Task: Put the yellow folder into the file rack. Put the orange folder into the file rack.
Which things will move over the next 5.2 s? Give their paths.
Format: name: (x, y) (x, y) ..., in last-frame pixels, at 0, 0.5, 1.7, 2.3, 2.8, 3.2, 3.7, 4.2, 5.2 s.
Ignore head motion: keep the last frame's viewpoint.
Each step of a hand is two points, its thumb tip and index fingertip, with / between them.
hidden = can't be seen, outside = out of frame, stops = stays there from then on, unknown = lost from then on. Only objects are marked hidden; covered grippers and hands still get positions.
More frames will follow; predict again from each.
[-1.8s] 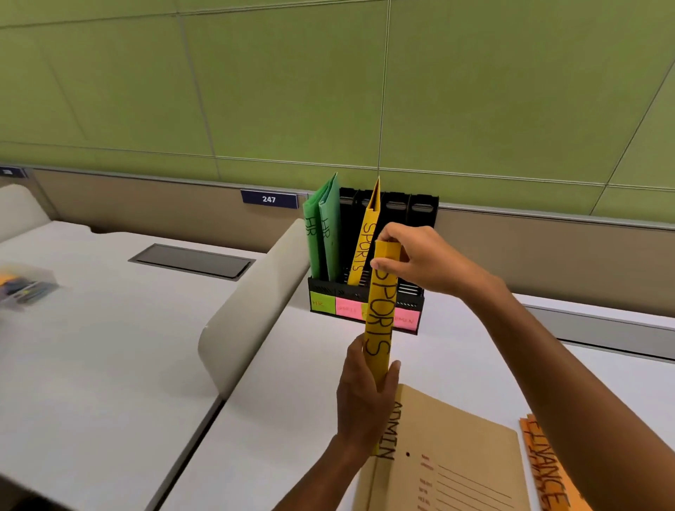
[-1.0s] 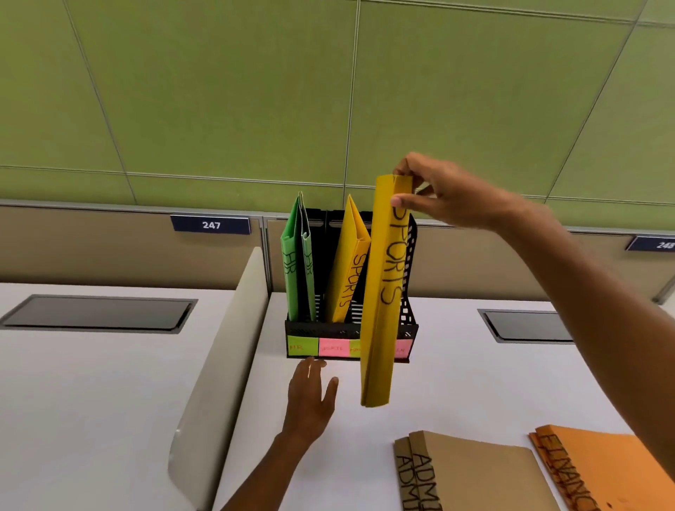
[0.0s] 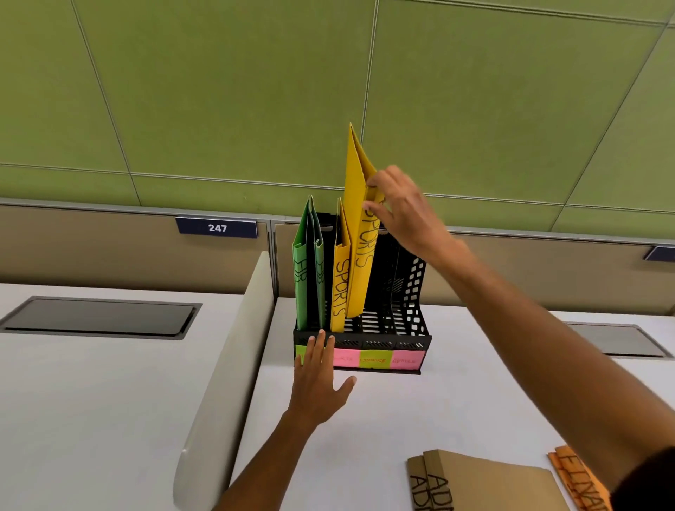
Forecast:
yellow SPORTS folder: (362, 232) (359, 281) (359, 274) stops
orange FINANCE folder: (583, 479) (583, 479) (583, 479) (583, 479) (583, 479) (583, 479) outside outside outside
left hand: (353, 375)/(331, 335) (351, 388)/(323, 346) (475, 507)/(412, 436) outside outside outside outside outside outside
right hand: (366, 204)/(371, 187) (358, 257)/(362, 245) (462, 458)/(471, 408) outside outside outside outside outside (639, 459)/(627, 377)

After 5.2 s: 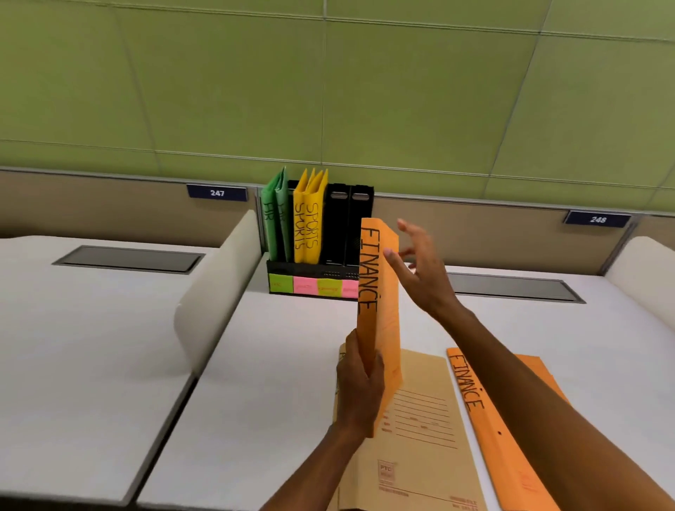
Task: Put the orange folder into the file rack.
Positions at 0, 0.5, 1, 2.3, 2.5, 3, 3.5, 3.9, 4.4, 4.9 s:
orange FINANCE folder: (380, 316) (352, 279) (345, 240) (333, 181) (332, 189) (331, 224) stops
left hand: (385, 347)/(366, 329) (358, 319)/(341, 302) (355, 291)/(336, 266) (304, 294)/(297, 266) (305, 295)/(298, 268) (314, 284)/(298, 266) (328, 292)/(308, 269) (341, 316)/(319, 301) (368, 358)/(345, 329) (416, 437)/(390, 382)
right hand: (386, 251)/(398, 223) (333, 213)/(344, 202) (333, 189)/(341, 176) (327, 147)/(336, 136) (324, 166)/(335, 159) (322, 211)/(328, 200) (320, 240)/(339, 208) (344, 301)/(362, 278) (378, 357)/(399, 334) (452, 439)/(480, 405)

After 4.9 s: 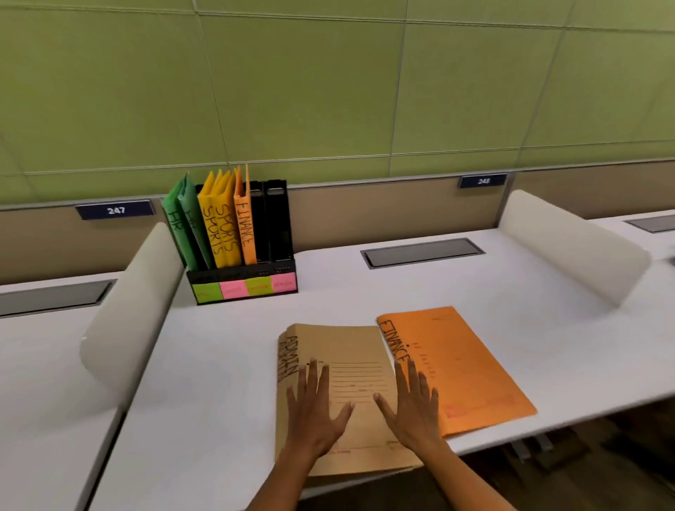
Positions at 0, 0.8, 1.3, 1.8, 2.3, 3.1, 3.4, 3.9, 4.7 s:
orange FINANCE folder: (457, 367) (457, 367) (424, 378) (425, 373) (411, 331) (305, 279) (283, 277) (271, 254) (264, 220)
left hand: (352, 401)/(323, 359) (449, 398)/(414, 364) (451, 382)/(418, 361) (450, 379)/(437, 377) (432, 350)/(426, 343) (323, 344)/(309, 336) (292, 344)/(269, 329) (285, 312)/(253, 284) (281, 279)/(255, 257)
right hand: (381, 393)/(404, 359) (480, 388)/(501, 366) (497, 375)/(508, 361) (497, 371)/(503, 365) (461, 332)/(469, 317) (291, 223)/(297, 196) (250, 225)/(260, 202) (243, 202)/(247, 179) (242, 145)/(247, 129)

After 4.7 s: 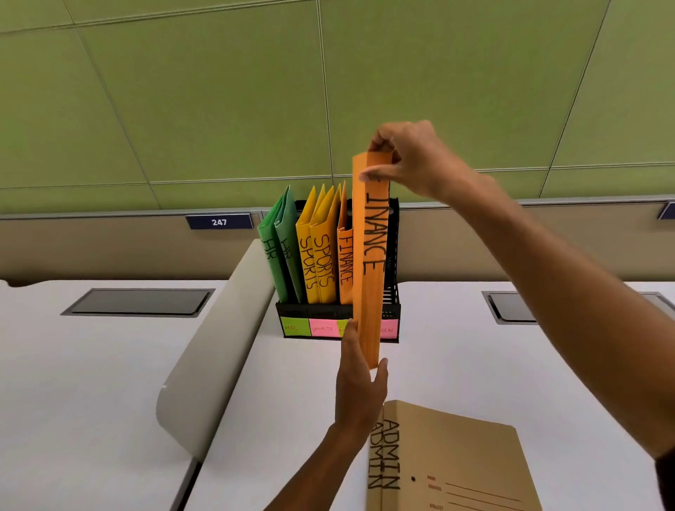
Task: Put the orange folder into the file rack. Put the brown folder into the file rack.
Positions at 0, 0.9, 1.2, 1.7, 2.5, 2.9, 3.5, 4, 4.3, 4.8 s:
orange FINANCE folder: (370, 258) (355, 223) (361, 251) stops
brown ADMIN folder: (456, 464) (456, 464) (456, 464) (456, 464) (456, 464) (456, 464) (451, 485) (435, 483) (432, 479) (435, 437)
left hand: (389, 358)/(357, 321) (357, 356)/(333, 320) (355, 362)/(332, 327) (354, 381)/(329, 345) (377, 463)/(347, 404) outside/(355, 479) outside outside outside (468, 489)/(456, 489)
right hand: (362, 176)/(369, 150) (349, 203)/(356, 189) (352, 239)/(358, 229) (355, 266)/(362, 228) (392, 403)/(413, 366) outside/(471, 466) outside outside outside (553, 486)/(557, 461)

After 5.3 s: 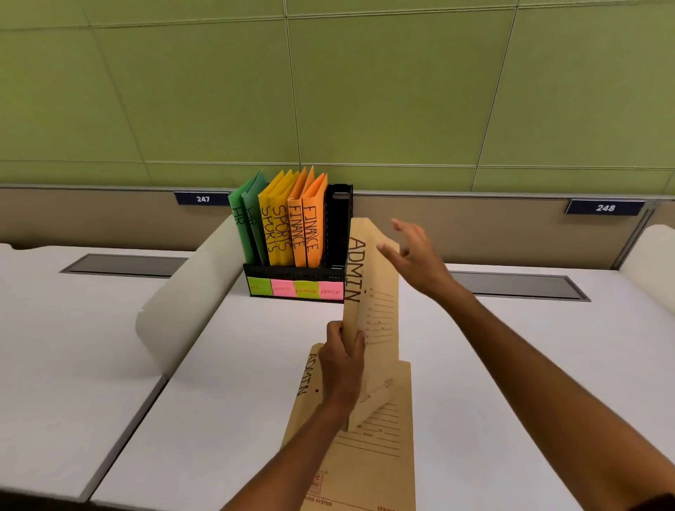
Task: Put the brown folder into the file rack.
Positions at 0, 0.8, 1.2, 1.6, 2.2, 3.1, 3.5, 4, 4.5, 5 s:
brown ADMIN folder: (371, 316) (355, 253) (344, 242) (344, 224) (342, 185) (337, 202) (335, 214) (330, 227) stops
left hand: (363, 330)/(352, 331) (333, 279)/(312, 257) (293, 278)/(286, 264) (294, 286)/(292, 274) (296, 291)/(292, 267) (297, 292)/(293, 266) (299, 290)/(293, 264) (299, 291)/(294, 265) (301, 303)/(291, 279) (310, 353)/(297, 325)
right hand: (379, 244)/(393, 219) (306, 191)/(320, 183) (306, 158)/(313, 149) (309, 141)/(316, 133) (312, 128)/(320, 116) (309, 168)/(321, 158) (311, 185)/(320, 174) (310, 215)/(314, 197) (321, 250)/(335, 226) (344, 337)/(368, 319)

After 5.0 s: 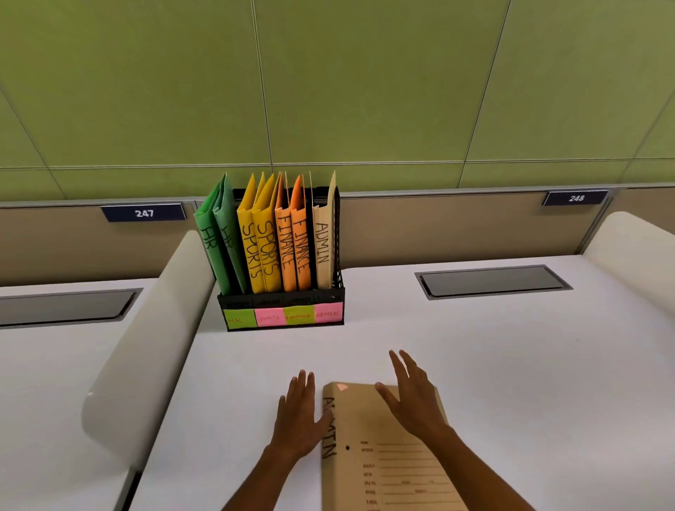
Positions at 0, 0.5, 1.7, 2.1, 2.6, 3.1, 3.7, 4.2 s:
brown ADMIN folder: (385, 455) (385, 455) (394, 473) (398, 424) (378, 345) (365, 287) (353, 256) (337, 198)
left hand: (332, 405)/(307, 370) (351, 466)/(319, 438) (367, 474)/(363, 483) (377, 415)/(370, 419) (380, 353)/(369, 358) (383, 316)/(363, 312) (314, 311)/(301, 298) (293, 316)/(282, 302)
right hand: (376, 381)/(393, 351) (426, 467)/(436, 429) (458, 463)/(467, 443) (426, 370)/(432, 347) (357, 257)/(363, 230) (356, 227)/(374, 212) (340, 180)/(345, 165) (326, 139)/(332, 124)

